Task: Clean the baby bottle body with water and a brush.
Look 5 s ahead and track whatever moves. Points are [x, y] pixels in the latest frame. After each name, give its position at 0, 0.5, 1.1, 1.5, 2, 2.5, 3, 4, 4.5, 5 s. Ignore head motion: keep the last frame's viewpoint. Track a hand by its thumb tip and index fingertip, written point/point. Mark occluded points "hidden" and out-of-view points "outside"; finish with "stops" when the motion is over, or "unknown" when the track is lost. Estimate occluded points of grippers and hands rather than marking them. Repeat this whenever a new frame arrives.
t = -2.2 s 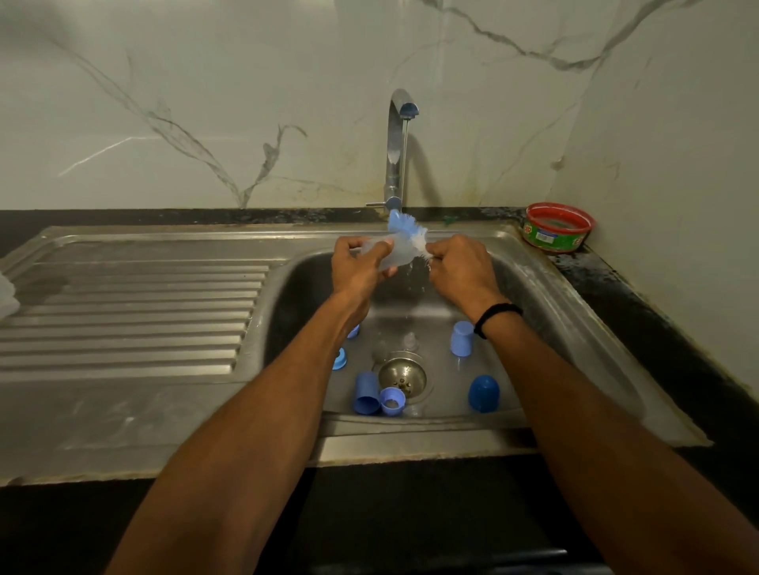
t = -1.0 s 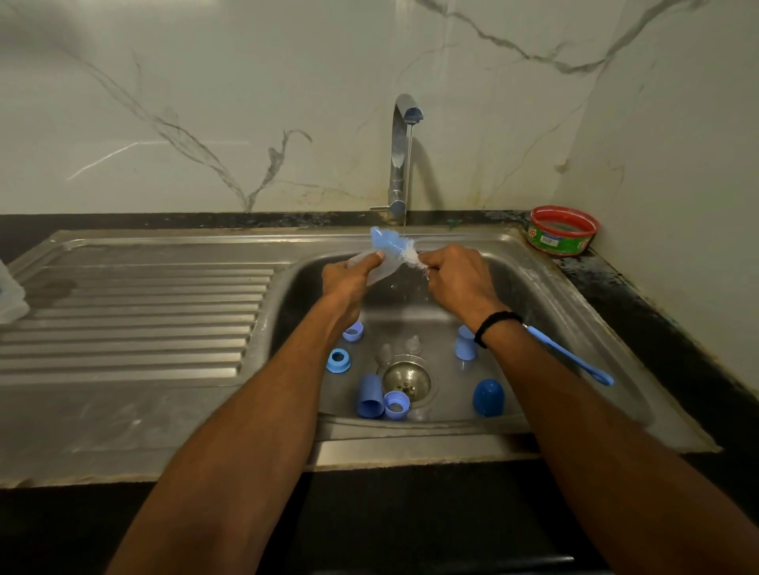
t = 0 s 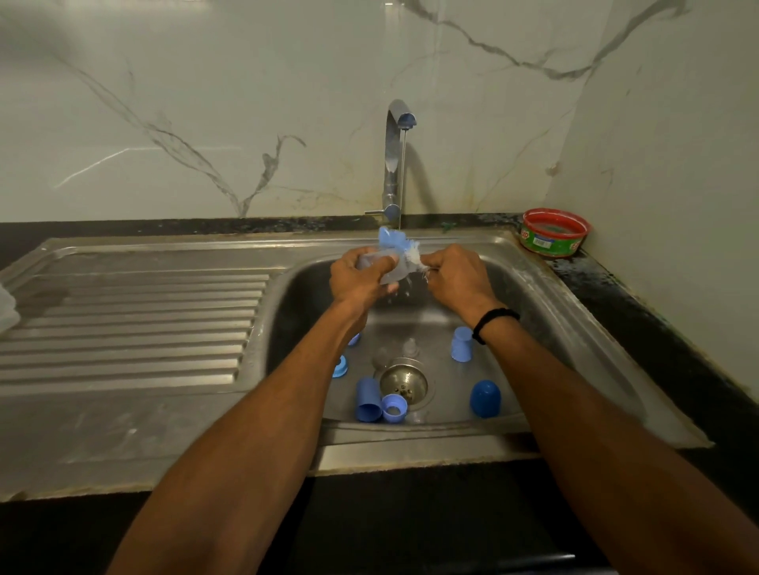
clear baby bottle: [390, 267] [386, 255] [390, 259] [380, 252] [366, 254] [374, 257] [384, 254] [354, 255] [386, 254] [381, 258]
blue and white bottle brush: [407, 249] [410, 245] [412, 244] [407, 241] [445, 242] [431, 254] [425, 255] [460, 249] [414, 233] [399, 239]
left hand: [387, 258]/[371, 252] [395, 261]/[382, 248] [399, 274]/[392, 252] [381, 261]/[374, 248] [350, 251]/[350, 253] [370, 248]/[370, 254] [371, 243]/[370, 252] [334, 242]/[334, 249] [379, 244]/[373, 252] [375, 239]/[367, 250]
right hand: [430, 270]/[419, 258] [435, 270]/[424, 257] [436, 267]/[427, 253] [438, 261]/[425, 247] [482, 247]/[467, 233] [454, 262]/[440, 252] [454, 260]/[443, 248] [498, 251]/[485, 238] [439, 258]/[427, 242] [423, 262]/[414, 247]

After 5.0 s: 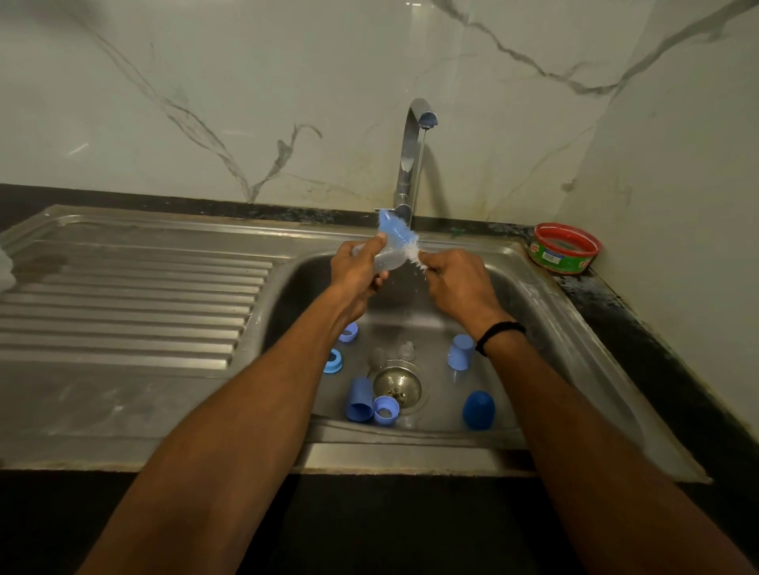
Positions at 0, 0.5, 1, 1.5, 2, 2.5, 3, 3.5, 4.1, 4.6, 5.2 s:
clear baby bottle: [385, 257] [386, 257] [393, 267] [389, 266] [400, 269] [392, 263] [379, 251] [387, 260] [399, 264] [384, 259] [404, 273]
left hand: [381, 238]/[372, 247] [385, 239]/[377, 248] [386, 247]/[380, 256] [382, 243]/[374, 250] [388, 247]/[381, 256] [387, 255]/[382, 248] [386, 244]/[370, 246] [385, 240]/[386, 257] [382, 243]/[386, 258] [377, 248]/[382, 257] [390, 257]/[396, 265]

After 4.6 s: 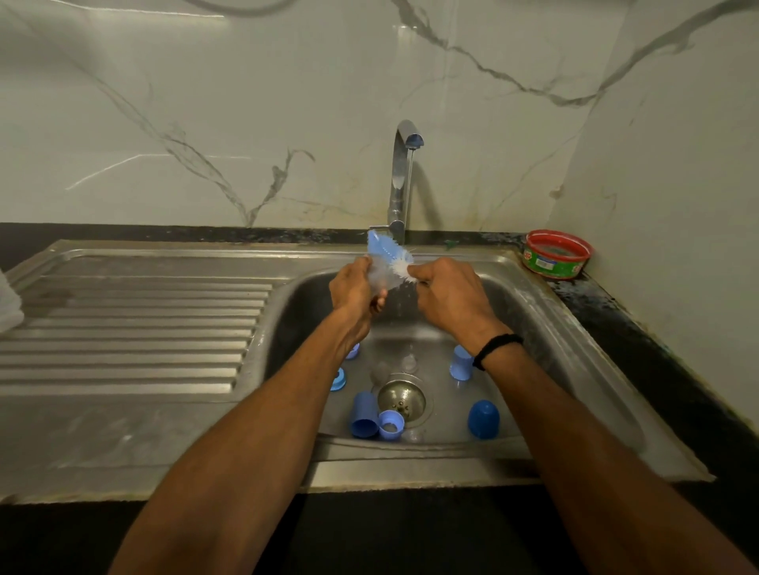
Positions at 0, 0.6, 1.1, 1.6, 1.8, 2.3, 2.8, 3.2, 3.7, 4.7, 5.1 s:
clear baby bottle: [382, 275] [402, 287] [382, 270] [390, 274] [403, 280] [394, 278] [378, 279] [404, 295] [397, 285] [389, 277] [388, 282]
blue and white bottle brush: [397, 260] [409, 263] [407, 260] [405, 253] [411, 252] [406, 259] [394, 264] [413, 266] [411, 263] [404, 258] [405, 266]
left hand: [374, 265]/[380, 272] [387, 272]/[394, 280] [397, 272]/[383, 263] [381, 256]/[381, 272] [390, 260]/[390, 274] [377, 262]/[382, 280] [369, 267]/[375, 282] [397, 273]/[396, 288] [395, 272]/[393, 271] [368, 260]/[376, 273] [371, 264]/[380, 277]

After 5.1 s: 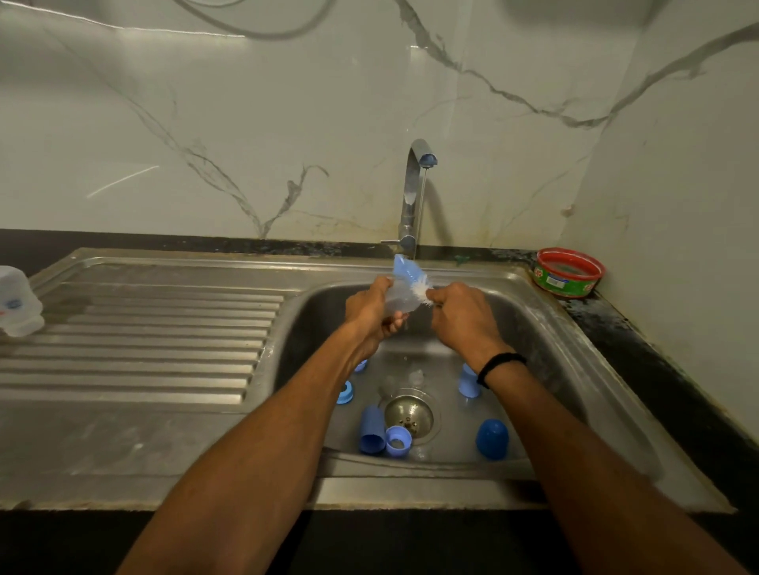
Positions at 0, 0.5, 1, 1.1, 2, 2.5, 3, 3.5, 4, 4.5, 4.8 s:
clear baby bottle: [400, 298] [409, 301] [383, 287] [400, 290] [406, 296] [399, 304] [395, 290] [407, 295] [400, 287] stops
blue and white bottle brush: [417, 282] [422, 285] [410, 281] [418, 274] [419, 277] [417, 283] [400, 282] [416, 281] [427, 279] [424, 287] [415, 280]
left hand: [383, 279]/[392, 292] [394, 283]/[398, 294] [392, 279]/[384, 280] [396, 274]/[387, 282] [387, 275]/[387, 289] [396, 285]/[388, 302] [380, 257]/[400, 288] [403, 289]/[397, 285] [416, 302]/[394, 281] [411, 307]/[394, 282] [401, 289]/[390, 280]

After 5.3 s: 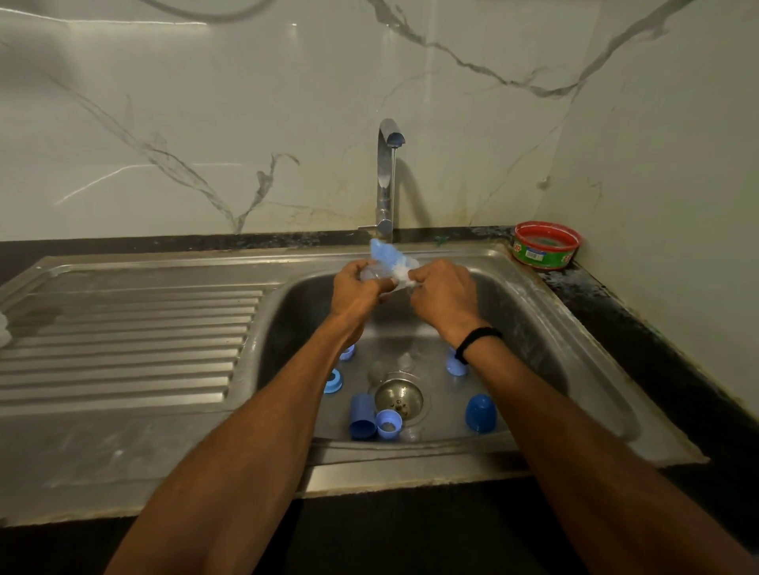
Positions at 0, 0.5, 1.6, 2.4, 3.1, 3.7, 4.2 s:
clear baby bottle: [379, 274] [384, 283] [373, 275] [374, 278] [354, 270] [360, 275] [393, 265]
blue and white bottle brush: [396, 264] [410, 270] [386, 272] [390, 272] [437, 257] [441, 265] [448, 261]
left hand: [392, 285]/[379, 270] [393, 299]/[373, 270] [390, 288]/[368, 259] [383, 283]/[355, 256] [339, 252]/[328, 258] [339, 271]/[342, 279] [382, 265]/[381, 271]
right hand: [415, 289]/[417, 271] [416, 294]/[416, 277] [411, 296]/[410, 282] [410, 293]/[408, 277] [462, 274]/[456, 255] [459, 278]/[459, 275] [464, 275]/[466, 272]

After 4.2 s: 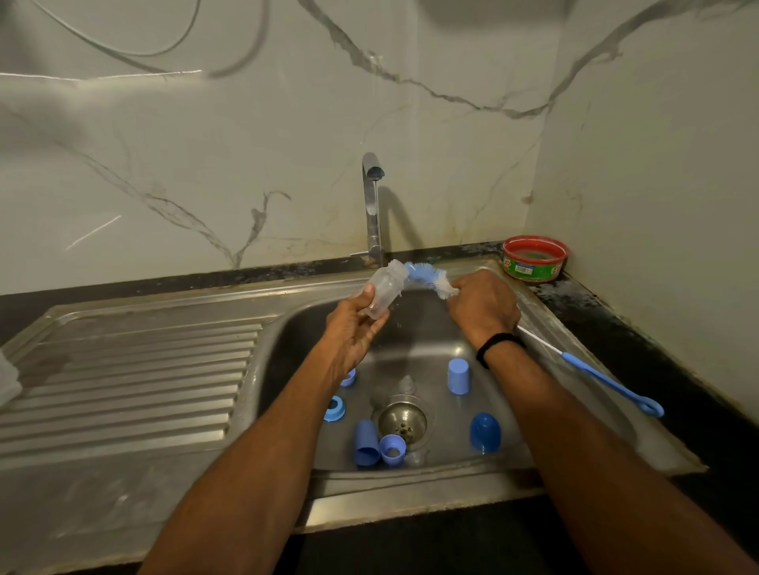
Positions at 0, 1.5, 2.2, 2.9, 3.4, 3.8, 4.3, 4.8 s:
blue and white bottle brush: [436, 280] [431, 287] [434, 287] [429, 295] [426, 294] [426, 291] stops
left hand: [373, 289]/[374, 294] [404, 308]/[383, 289] [398, 306]/[375, 290] stops
right hand: [453, 292]/[456, 289] [447, 304]/[446, 296] [450, 301]/[451, 295] [444, 304]/[444, 301] [438, 306]/[441, 301] stops

